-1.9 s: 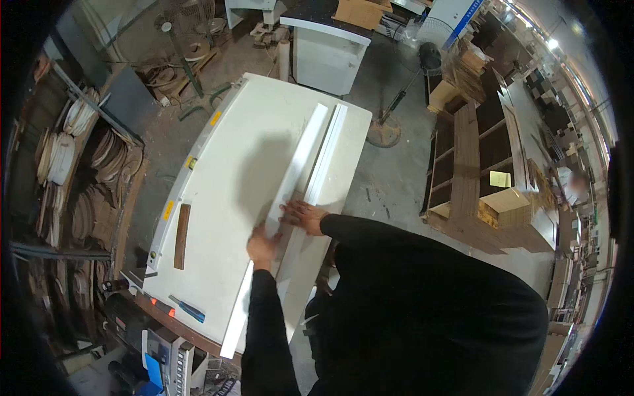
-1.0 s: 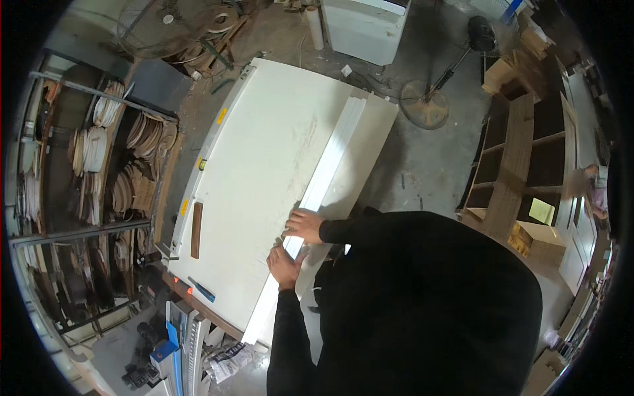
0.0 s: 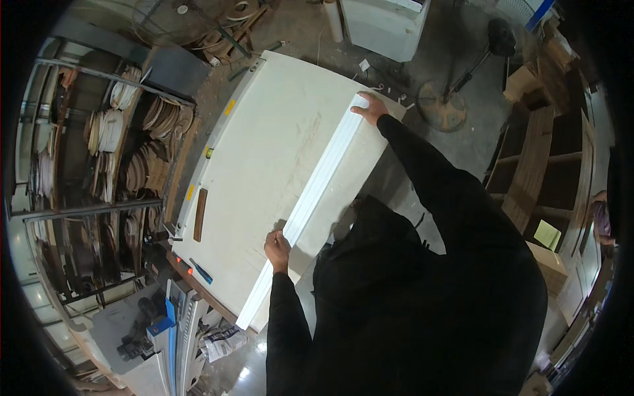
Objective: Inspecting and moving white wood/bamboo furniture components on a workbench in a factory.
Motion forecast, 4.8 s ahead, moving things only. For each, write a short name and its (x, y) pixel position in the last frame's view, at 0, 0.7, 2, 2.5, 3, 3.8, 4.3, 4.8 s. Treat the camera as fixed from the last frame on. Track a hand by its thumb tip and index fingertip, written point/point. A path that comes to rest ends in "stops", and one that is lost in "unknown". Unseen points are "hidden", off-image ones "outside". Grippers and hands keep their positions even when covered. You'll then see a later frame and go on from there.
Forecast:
long white wood strip: (301, 201) (301, 202) (300, 205) (301, 204) (303, 209) (294, 230) (288, 252) (291, 253)
bunch of white wood strips: (308, 205) (308, 206) (307, 209) (308, 208) (310, 213) (304, 229) (299, 252) (303, 251)
left hand: (280, 231)/(282, 233) (301, 240)/(278, 228) (302, 239)/(279, 228) (303, 239)/(278, 227) (306, 234)/(281, 223) (307, 234)/(286, 228) (275, 294)/(256, 288) (277, 294)/(258, 285)
right hand: (350, 109)/(358, 92) (350, 110)/(358, 93) (356, 106)/(361, 97) (358, 106)/(358, 93) (365, 101)/(365, 88) (313, 222)/(295, 212) (328, 217)/(309, 205) (331, 227)/(312, 211)

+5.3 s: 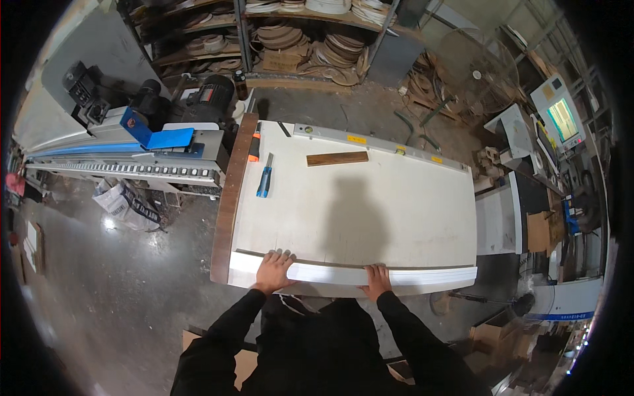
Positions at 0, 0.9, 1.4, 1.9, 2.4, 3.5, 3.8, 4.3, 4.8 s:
long white wood strip: (347, 271) (367, 274) (363, 277) (365, 276) (368, 275) (369, 274) (371, 274) (370, 275) (359, 276)
bunch of white wood strips: (347, 279) (367, 281) (362, 285) (365, 284) (367, 282) (368, 282) (370, 282) (369, 283) (358, 284)
left hand: (298, 281)/(293, 257) (252, 258)/(235, 245) (240, 255)/(224, 250) (244, 254)/(223, 247) (249, 253)/(227, 247) (246, 249)/(232, 245) (257, 252)/(252, 249) (253, 253)/(251, 256) (256, 256)/(254, 259)

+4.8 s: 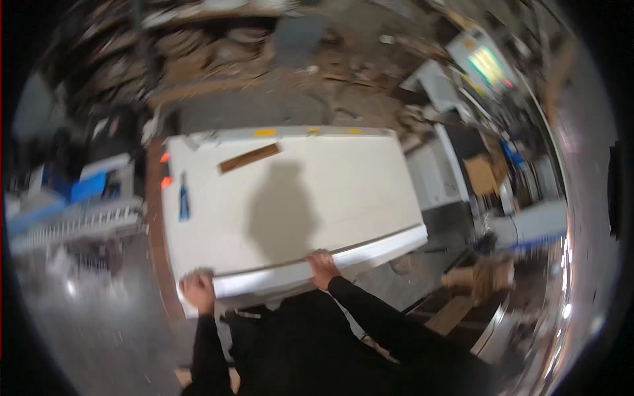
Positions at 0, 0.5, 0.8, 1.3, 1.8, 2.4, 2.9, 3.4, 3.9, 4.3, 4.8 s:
long white wood strip: (307, 266) (284, 267) (287, 269) (290, 268) (288, 268) (291, 266) (317, 262) (322, 256) (322, 255) (321, 255) (324, 260)
bunch of white wood strips: (309, 274) (286, 275) (288, 277) (291, 275) (289, 275) (292, 274) (319, 269) (324, 264) (324, 262) (325, 263) (328, 268)
left hand: (201, 275)/(201, 279) (227, 278)/(217, 272) (225, 276)/(218, 272) (223, 277)/(217, 275) (221, 279)/(217, 274) (240, 285)/(220, 270) (207, 291)/(193, 267) (197, 287)/(181, 270) (239, 293)/(230, 266) (232, 285)/(232, 263) (233, 295)/(229, 272)
right hand: (309, 280)/(306, 259) (315, 273)/(313, 251) (318, 274)/(314, 254) (316, 274)/(313, 254) (314, 273)/(311, 254) (311, 274)/(311, 254) (305, 277)/(304, 254) (301, 277)/(301, 252) (301, 276)/(299, 253) (301, 276)/(299, 258) (296, 284)/(298, 262)

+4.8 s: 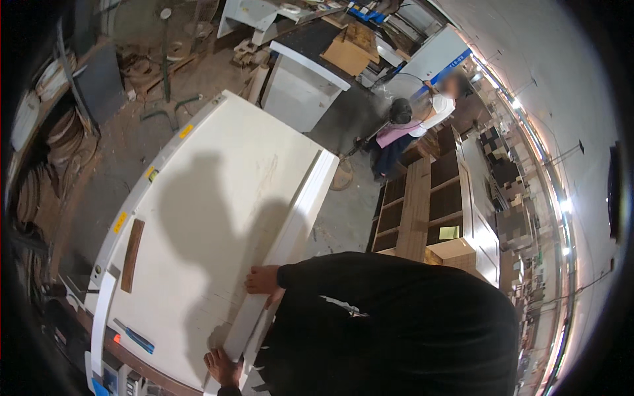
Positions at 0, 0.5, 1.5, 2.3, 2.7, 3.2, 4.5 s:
long white wood strip: (267, 264) (268, 262) (261, 256) (260, 247) stops
bunch of white wood strips: (276, 267) (276, 265) (270, 260) (269, 250) stops
long white wood strip: (99, 327) (99, 327) (99, 327) (99, 327) (99, 327) (99, 327) (242, 247)
left hand: (241, 358)/(219, 348) (239, 356)/(218, 349) (260, 306)/(239, 295) (262, 302)/(240, 296) (261, 300)/(241, 296) (264, 297)/(242, 292) (243, 256)/(232, 257)
right hand: (268, 307)/(251, 289) (266, 308)/(249, 290) (273, 287)/(248, 275) (280, 263)/(262, 252) (277, 270)/(261, 252) (278, 270)/(264, 251) (275, 278)/(251, 253)

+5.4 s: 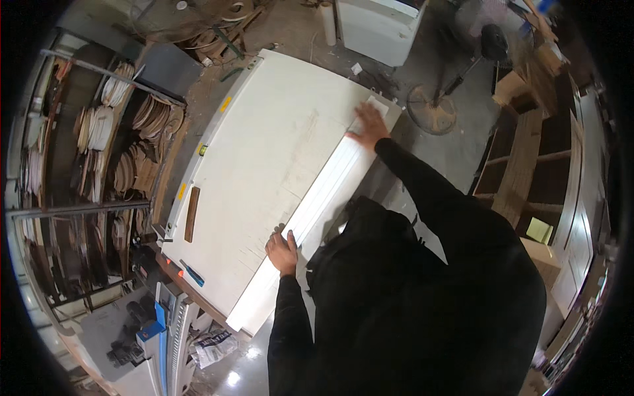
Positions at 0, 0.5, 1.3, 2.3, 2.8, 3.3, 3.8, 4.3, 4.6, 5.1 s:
right hand: (347, 134)/(355, 108) (359, 110)/(369, 93) (372, 94)/(377, 92) (369, 97)/(372, 96) (373, 98)/(374, 97) (370, 99)/(372, 96) (373, 93)/(376, 90) (374, 98)/(378, 96) (370, 102)/(372, 96) (372, 102)/(373, 95)

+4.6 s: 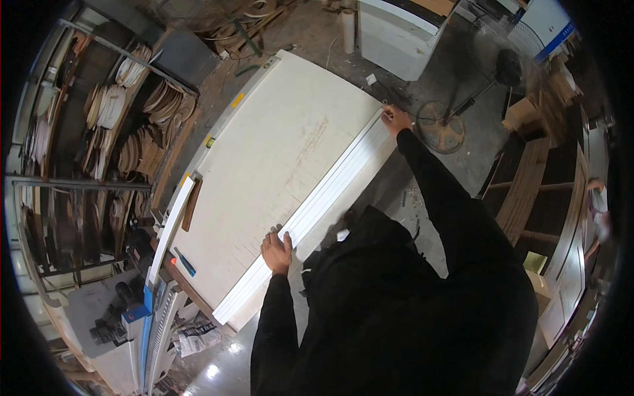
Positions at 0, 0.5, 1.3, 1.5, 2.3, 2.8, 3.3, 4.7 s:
long white wood strip: (300, 203) (302, 206) (307, 213) (305, 218) (317, 225) stops
long white wood strip: (165, 236) (165, 236) (165, 236) (165, 236) (165, 236) (179, 219) (224, 216) (291, 219)
left hand: (287, 235)/(278, 232) (287, 234)/(278, 232) (289, 230)/(281, 229) (290, 230)/(282, 226) (222, 284)/(212, 285) (173, 244)/(163, 239) (234, 219)/(221, 209) (280, 235)/(276, 235)
right hand: (381, 114)/(384, 109) (383, 115)/(384, 108) (330, 178)/(324, 155) (312, 247)/(283, 223) (320, 234)/(301, 211) (316, 240)/(299, 215) (315, 242)/(300, 215) (305, 235)/(293, 207)

